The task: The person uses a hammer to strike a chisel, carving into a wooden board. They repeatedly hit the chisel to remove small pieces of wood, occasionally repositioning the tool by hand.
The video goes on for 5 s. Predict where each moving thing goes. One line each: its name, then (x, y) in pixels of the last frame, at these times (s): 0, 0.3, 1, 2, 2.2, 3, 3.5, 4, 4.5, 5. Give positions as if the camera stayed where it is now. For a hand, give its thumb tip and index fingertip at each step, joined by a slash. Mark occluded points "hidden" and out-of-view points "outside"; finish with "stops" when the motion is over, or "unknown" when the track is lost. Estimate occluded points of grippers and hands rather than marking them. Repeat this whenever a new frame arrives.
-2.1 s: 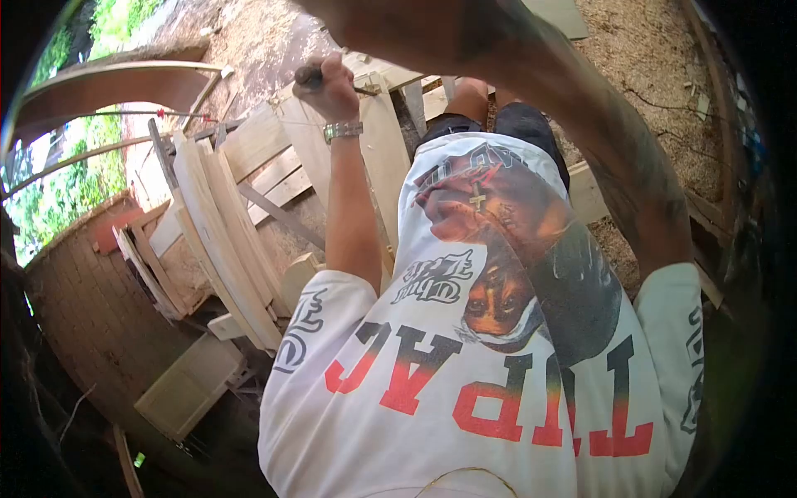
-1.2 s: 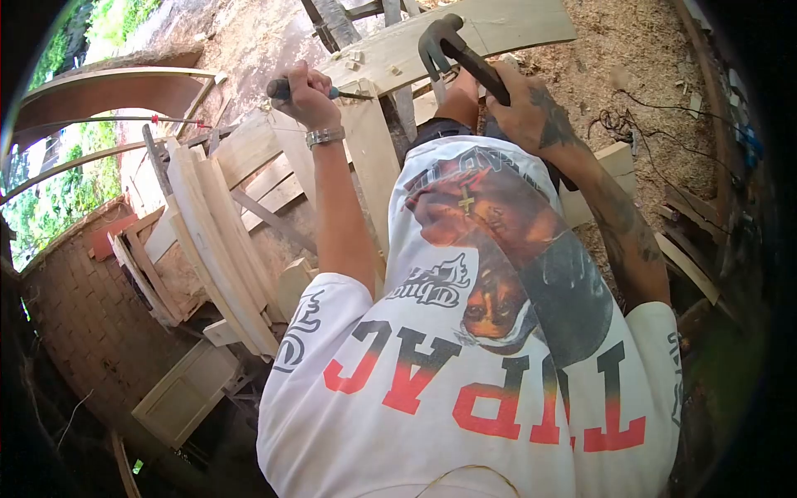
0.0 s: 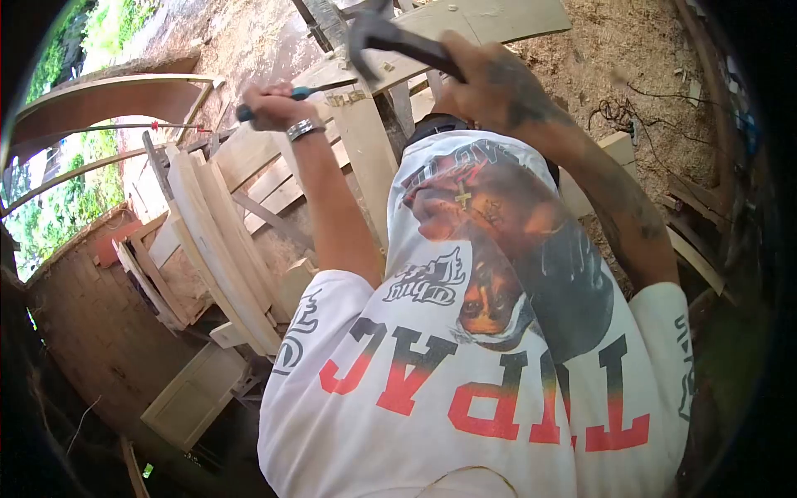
claw hammer with dark handle: (430, 54) (487, 71) (363, 70) (298, 24) (376, 74) (589, 159) (586, 135) (590, 138) (589, 128) (582, 131)
wood chisel with blue-trimmed handle: (294, 96) (313, 92) (341, 92) (312, 90) (338, 94) (357, 154) (319, 92) (322, 96) (274, 80) (284, 81)
left hand: (252, 84)/(262, 99) (284, 63)/(291, 83) (328, 67)/(323, 68) (326, 62)/(329, 78) (307, 64)/(316, 74) (381, 130)/(340, 135) (346, 89)/(319, 96) (350, 87)/(321, 96) (248, 57)/(259, 68) (277, 59)/(286, 70)
right hand: (451, 75)/(451, 57) (488, 87)/(492, 67) (393, 73)/(377, 58) (354, 62)/(348, 40) (407, 78)/(404, 62) (575, 159)/(582, 163) (570, 131)/(578, 133) (573, 142)/(582, 145) (571, 133)/(581, 136) (564, 132)/(573, 137)

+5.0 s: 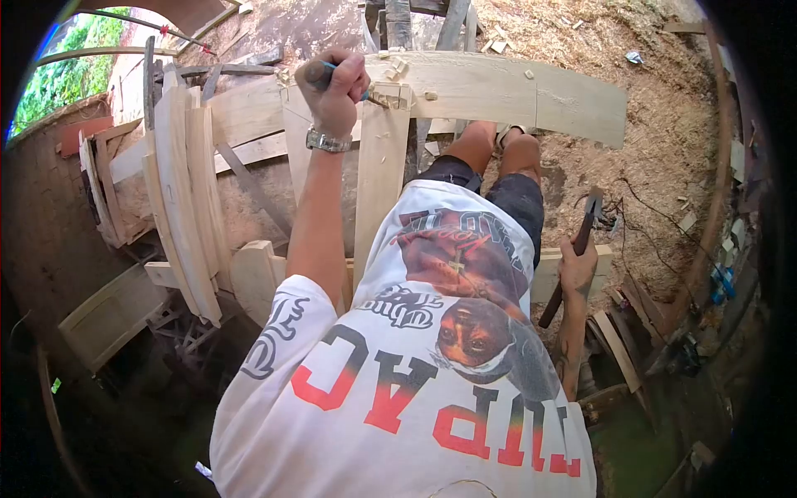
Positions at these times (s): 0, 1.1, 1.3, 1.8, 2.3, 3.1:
claw hammer with dark handle: (580, 243) (552, 180) (548, 186) (405, 99) (538, 153) (417, 52)
wood chisel with blue-trimmed handle: (349, 85) (345, 96) (347, 93) (359, 95) (328, 81) (334, 84)
left hand: (353, 55)/(356, 72) (327, 58)/(327, 84) (342, 56)/(341, 78) (355, 60)/(355, 69) (308, 43)/(307, 64) (336, 45)/(337, 64)
right hand: (565, 237)/(570, 243) (544, 195)/(551, 179) (539, 199)/(547, 184) (426, 112)/(423, 94) (531, 165)/(539, 158) (440, 65)/(447, 56)

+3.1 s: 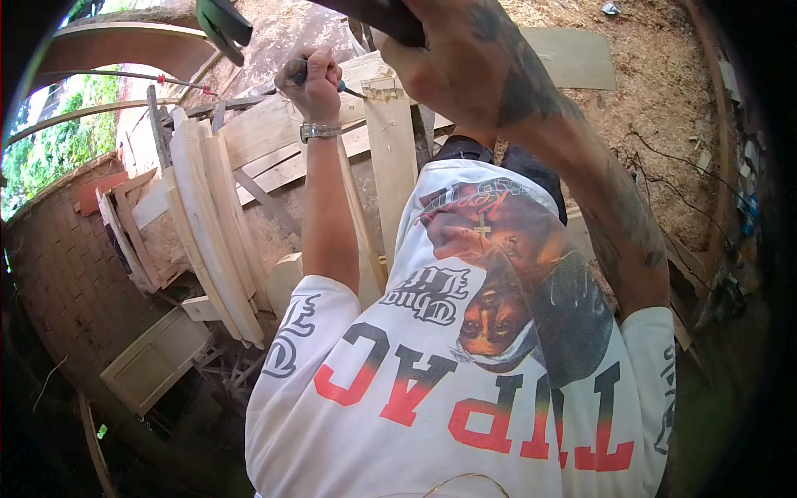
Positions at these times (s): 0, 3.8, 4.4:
claw hammer with dark handle: (380, 15) (459, 22) (513, 21)
wood chisel with blue-trimmed handle: (329, 81) (342, 54) (311, 83)
left hand: (323, 46)/(327, 63) (340, 2)/(340, 21) (278, 56)/(296, 74)
right hand: (401, 21)/(405, 12) outside (494, 33)/(503, 30)

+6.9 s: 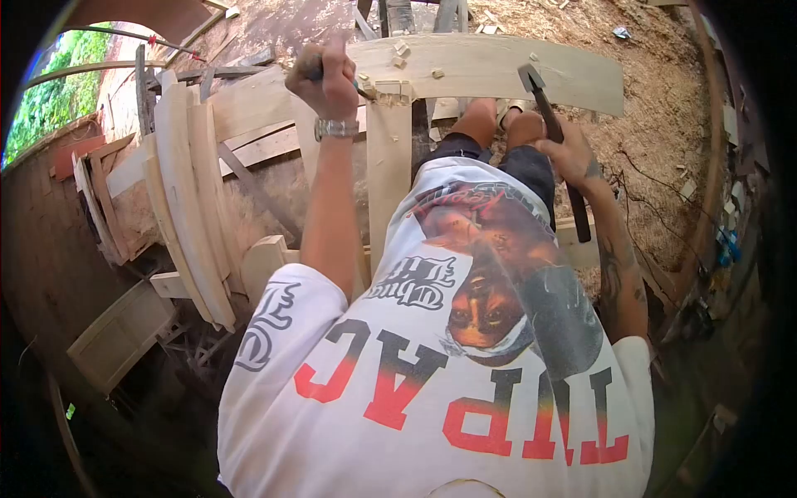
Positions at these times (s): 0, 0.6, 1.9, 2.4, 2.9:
claw hammer with dark handle: (554, 131) (562, 148) (425, 6) (423, 22) (419, 20)
wood chisel with blue-trimmed handle: (342, 78) (336, 62) (363, 33) (368, 40) (372, 44)
left hand: (327, 43)/(336, 63) (320, 14)/(329, 38) (377, 4)/(373, 17) outside (399, 5)/(397, 18)
right hand: (540, 144)/(547, 139) (549, 161)/(555, 155) (415, 14)/outside (437, 8)/outside (425, 13)/outside

